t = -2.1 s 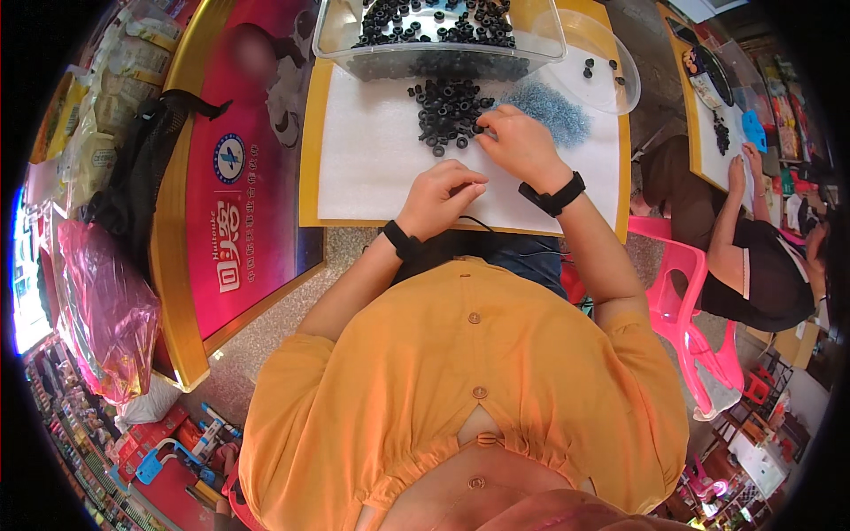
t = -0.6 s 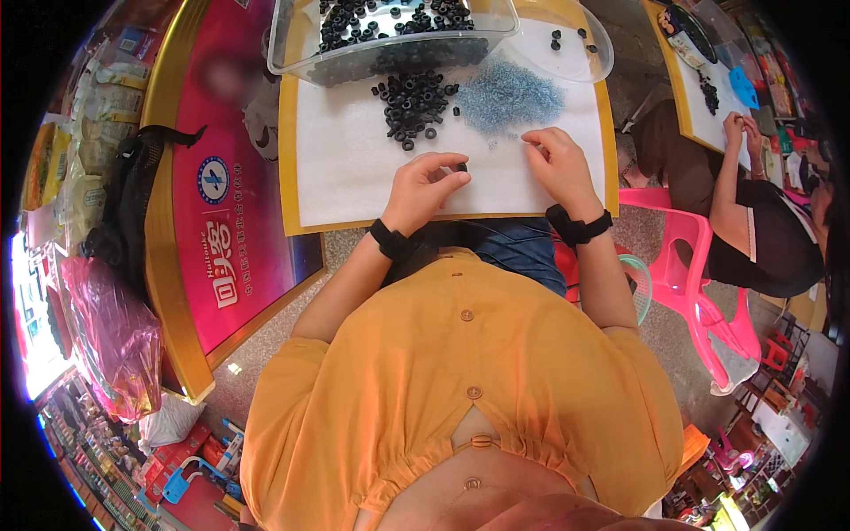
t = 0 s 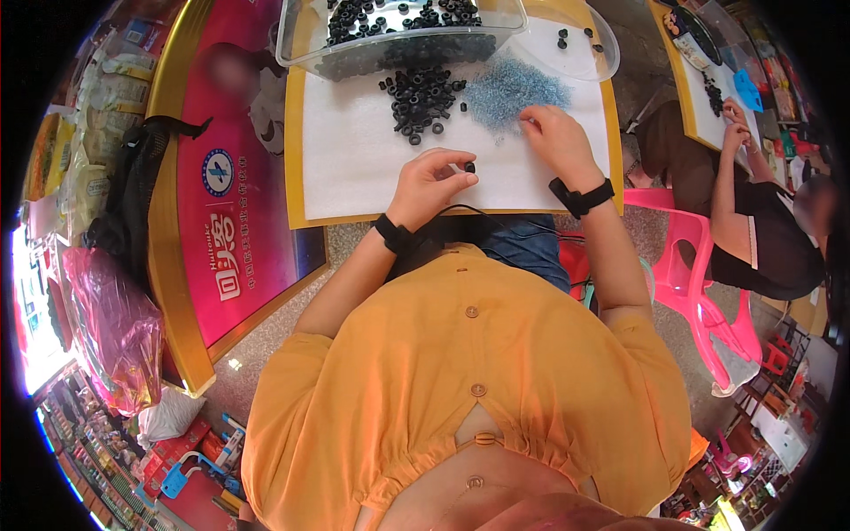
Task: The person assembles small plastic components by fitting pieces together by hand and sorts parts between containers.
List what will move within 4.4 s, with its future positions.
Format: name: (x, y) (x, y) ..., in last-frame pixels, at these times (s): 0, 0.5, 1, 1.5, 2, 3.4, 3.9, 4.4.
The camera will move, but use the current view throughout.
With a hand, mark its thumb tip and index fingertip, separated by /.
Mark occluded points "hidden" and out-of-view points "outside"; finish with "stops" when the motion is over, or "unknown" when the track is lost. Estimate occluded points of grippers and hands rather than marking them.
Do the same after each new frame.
small black plastic wheel: (470, 167) (467, 165) (466, 163) (471, 161) (477, 165) (457, 163) (487, 168) (496, 172)
small black plastic wheel: hidden hidden hidden hidden hidden (484, 140) (502, 157) (511, 160)
tiny translucent blue pin: hidden hidden hidden (527, 130) (481, 163) (459, 163) (490, 168) (499, 172)
left hand: (474, 178)/(474, 160) (472, 175)/(471, 158) (467, 173)/(469, 157) (474, 172)/(475, 156) (482, 175)/(486, 158) (459, 175)/(462, 157) (487, 183)/(491, 155) (496, 186)/(499, 159)
right hand: (529, 123)/(527, 118) (529, 121)/(526, 117) (538, 133)/(536, 127) (536, 137)/(533, 127) (493, 167)/(488, 158) (491, 136)/(481, 132) (512, 157)/(498, 146) (515, 166)/(505, 148)

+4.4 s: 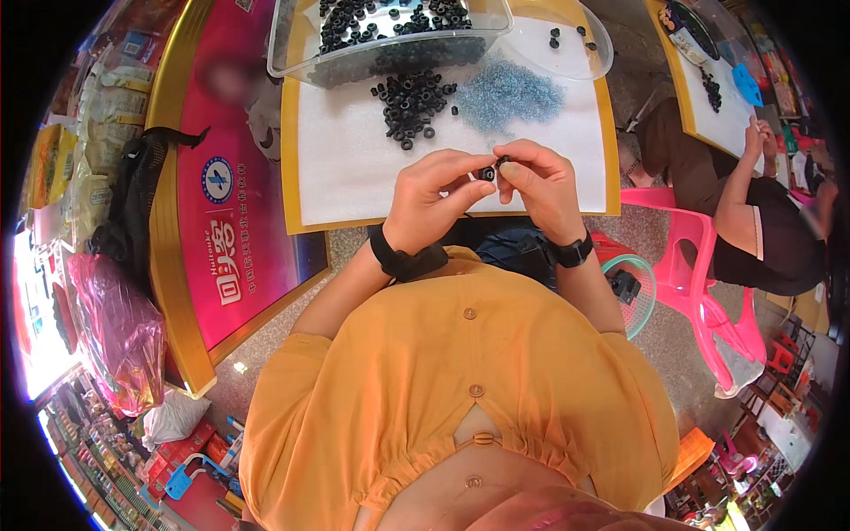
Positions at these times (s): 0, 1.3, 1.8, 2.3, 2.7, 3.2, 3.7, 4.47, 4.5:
small black plastic wheel: (486, 174) (479, 176) (488, 181) (485, 184) (494, 180) (503, 180) (516, 177) (509, 155) (510, 144)
small black plastic wheel: (502, 162) (487, 175) (496, 181) (491, 183) (503, 180) (509, 180) (525, 179) (515, 155) (516, 144)
left hand: (487, 188)/(489, 161) (480, 188)/(484, 164) (486, 190)/(495, 166) (491, 196)/(495, 174) (498, 195)/(502, 171) (507, 196)/(514, 171) (520, 188)/(529, 164) (516, 173)/(523, 141) (510, 167)/(516, 134)
right hand: (505, 167)/(495, 150) (495, 182)/(488, 165) (499, 172)/(481, 174) (492, 176)/(488, 185) (508, 167)/(488, 180) (515, 167)/(501, 181) (535, 169)/(499, 166) (536, 141)/(517, 151) (533, 134)/(515, 144)

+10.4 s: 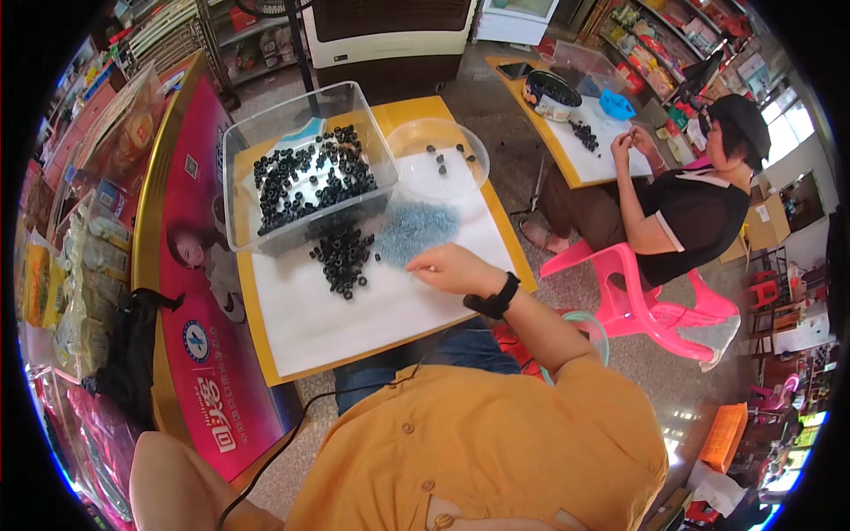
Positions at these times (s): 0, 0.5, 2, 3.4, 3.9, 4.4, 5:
tiny translucent blue pin: hidden hidden hidden hidden hidden (399, 269) (383, 286)
right hand: (420, 271)/(413, 271) (392, 251)/(385, 247) (427, 275)/(425, 273) (429, 276)/(429, 272) (434, 271)/(432, 267) (411, 270)/(402, 268) (392, 292)/(391, 285)

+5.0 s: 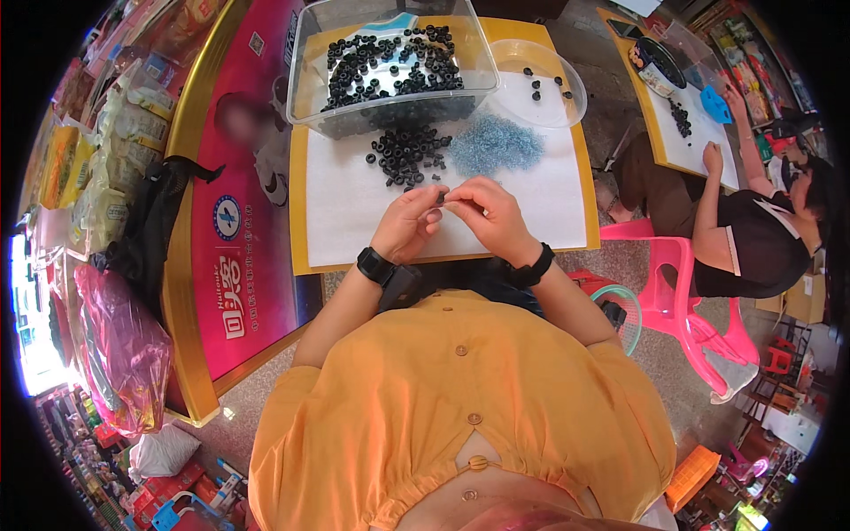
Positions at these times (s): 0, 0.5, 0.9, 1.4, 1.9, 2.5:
small black plastic wheel: hidden hidden hidden hidden (436, 161) (489, 184)
left hand: (429, 185)/(446, 190) (435, 196)/(448, 201) (443, 212)/(453, 204) (442, 219)/(445, 204) stops
right hand: (452, 207)/(454, 200) (456, 208)/(453, 200) (460, 207)/(453, 201) (461, 207)/(449, 196) (445, 182)/(442, 177) (498, 183)/(482, 172)

